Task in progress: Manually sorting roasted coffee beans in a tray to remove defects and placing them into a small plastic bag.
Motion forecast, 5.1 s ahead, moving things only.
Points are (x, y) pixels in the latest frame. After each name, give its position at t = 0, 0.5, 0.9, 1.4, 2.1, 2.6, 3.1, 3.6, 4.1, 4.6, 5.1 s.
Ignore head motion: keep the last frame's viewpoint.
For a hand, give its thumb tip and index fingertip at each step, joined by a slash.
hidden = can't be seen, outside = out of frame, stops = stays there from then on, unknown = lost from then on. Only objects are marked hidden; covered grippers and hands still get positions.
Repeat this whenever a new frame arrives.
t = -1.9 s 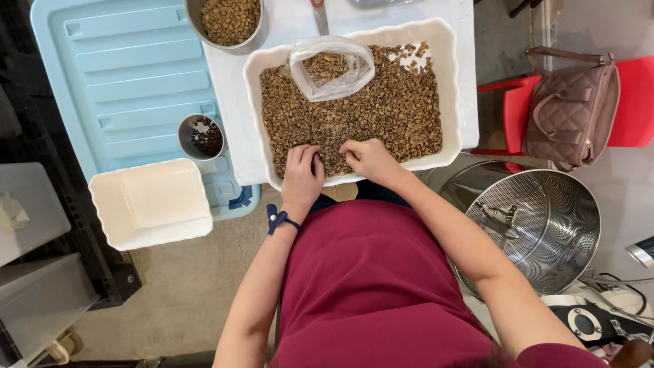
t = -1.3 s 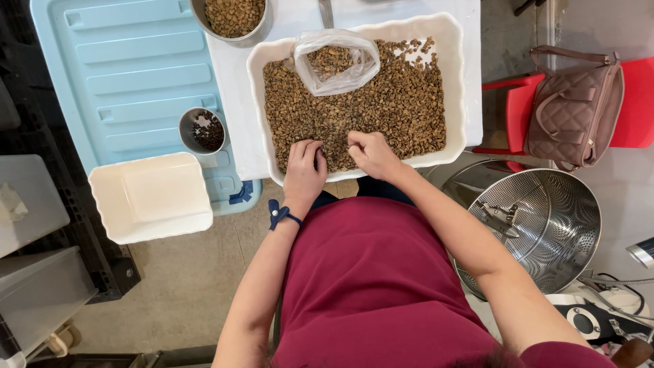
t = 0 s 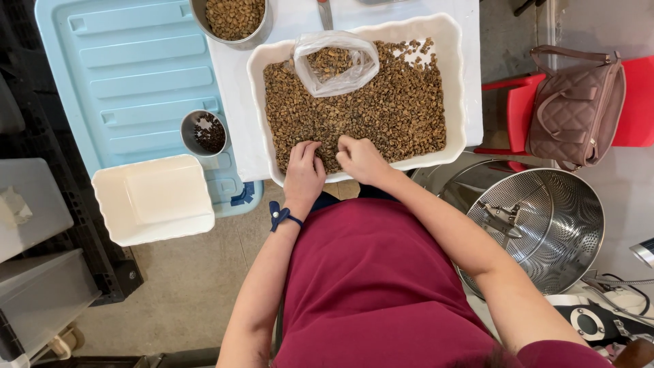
left hand: (312, 156)/(320, 144) (313, 156)/(321, 144) (312, 155)/(321, 145) (313, 155)/(321, 145) (314, 156)/(322, 145) (314, 155)/(321, 146) (314, 155)/(321, 146) (315, 156)/(319, 143) (311, 154)/(318, 144) (287, 157)/(292, 138) (273, 156)/(271, 132)
right hand: (339, 153)/(341, 156) (396, 140)/(386, 141) (382, 149)/(378, 148) (398, 137)/(390, 146) (382, 154)/(382, 154) (376, 148)/(369, 145) (375, 141)/(373, 145) (326, 64)/(313, 57) (363, 125)/(356, 119) (359, 118)/(355, 118) (319, 118)/(313, 121)

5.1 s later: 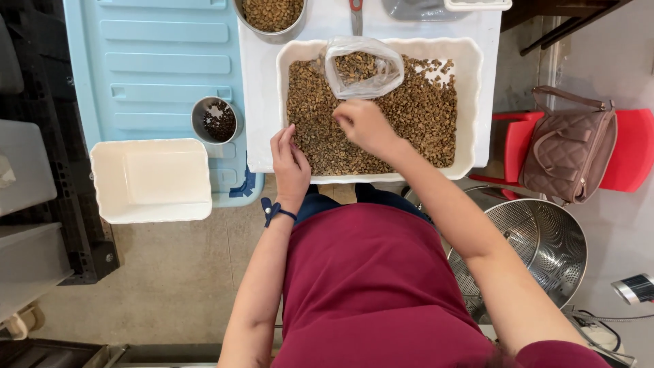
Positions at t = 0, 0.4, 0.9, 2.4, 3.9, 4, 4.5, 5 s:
left hand: (290, 148)/(293, 123) (287, 147)/(285, 127) (287, 148)/(285, 127) (306, 143)/(309, 132) (304, 148)/(309, 131) (304, 146)/(309, 130) (310, 145)/(313, 136) (307, 149)/(312, 139)
right hand: (339, 118)/(333, 120) (330, 125)/(329, 124) (351, 77)/(351, 68) (354, 114)/(351, 113) (370, 152)/(365, 145) (380, 145)/(377, 139) (369, 129)/(367, 129) (355, 124)/(347, 121)

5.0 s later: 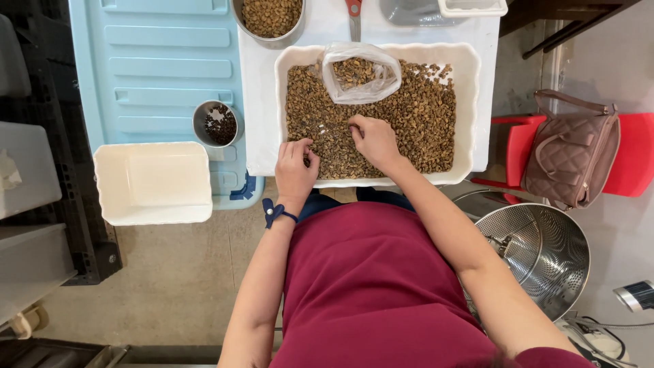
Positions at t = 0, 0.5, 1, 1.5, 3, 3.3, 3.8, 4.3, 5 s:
left hand: (306, 153)/(311, 143) (306, 154)/(310, 143) (305, 154)/(310, 142) (305, 154)/(310, 143) (302, 154)/(307, 142) (302, 153)/(307, 142) (294, 149)/(293, 133) (297, 149)/(298, 134) (299, 149)/(304, 138)
right hand: (354, 128)/(347, 125) (342, 125)/(338, 121) (355, 126)/(355, 131) (339, 123)/(333, 123) (330, 124)/(329, 123) (329, 123)/(330, 130) (319, 131)/(314, 132) (317, 143)/(315, 139) (343, 138)/(337, 141)

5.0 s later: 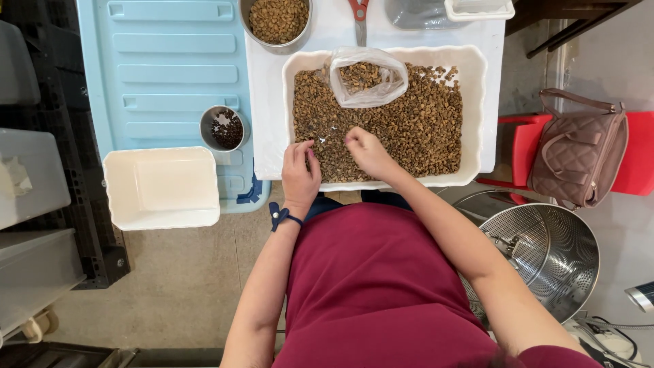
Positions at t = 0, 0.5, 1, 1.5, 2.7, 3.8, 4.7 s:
left hand: (307, 152)/(313, 141) (315, 151)/(321, 146) (317, 152)/(323, 149) stops
right hand: (350, 141)/(344, 144) (395, 135)/(387, 143) (421, 125)/(415, 121) (398, 109)/(391, 102) (408, 125)/(396, 125) (394, 127)/(391, 125) (416, 130)/(405, 134)

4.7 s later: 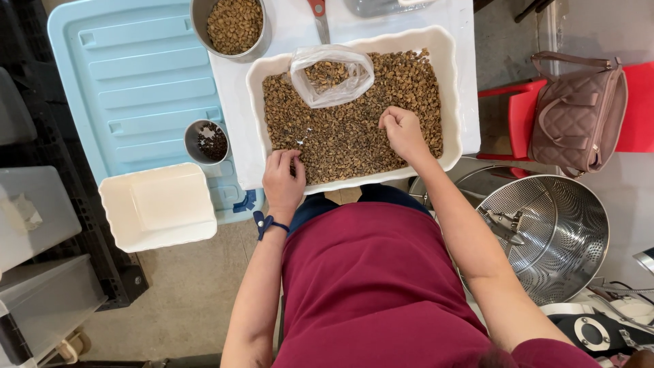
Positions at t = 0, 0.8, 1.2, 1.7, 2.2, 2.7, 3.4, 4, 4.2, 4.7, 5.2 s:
roasted coffee bean: hidden hidden hidden (329, 148) (336, 137) (350, 140) (361, 138) hidden hidden hidden hidden
right hand: (390, 121)/(379, 127) (333, 142)/(329, 141) (345, 134)/(342, 139) (333, 146)/(330, 146) (339, 135)/(335, 137) (354, 138)/(351, 141) (364, 137)/(359, 137) (416, 123)/(407, 131) (407, 127)/(398, 129) (379, 143)/(371, 137) (375, 140)/(374, 140)

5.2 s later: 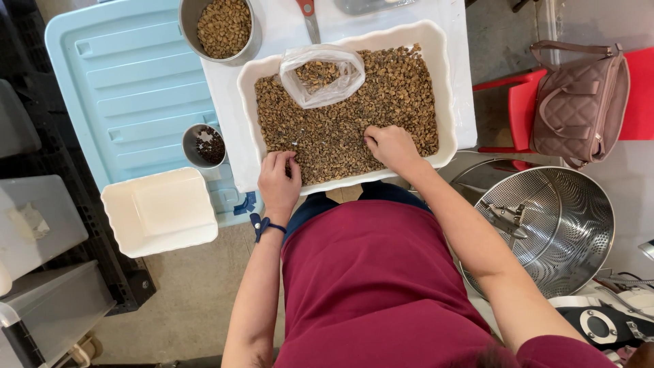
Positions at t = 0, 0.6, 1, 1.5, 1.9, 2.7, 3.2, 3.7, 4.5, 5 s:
left hand: (288, 159)/(293, 156) (288, 159)/(294, 157) (288, 159)/(294, 156) (288, 159)/(294, 156) (288, 158)/(294, 156) (290, 162)/(293, 156) (293, 163)/(295, 159) (292, 142)/(290, 130) (296, 107)/(302, 80) (300, 99)/(306, 70)
right hand: (369, 138)/(368, 138) (407, 122)/(398, 127) (399, 99)/(392, 97) (397, 95)/(393, 98) (407, 99)/(394, 106) (330, 66)/(327, 76) (232, 23)/(217, 34) (333, 49)/(323, 56) (325, 91)/(322, 91) (341, 82)/(331, 86)

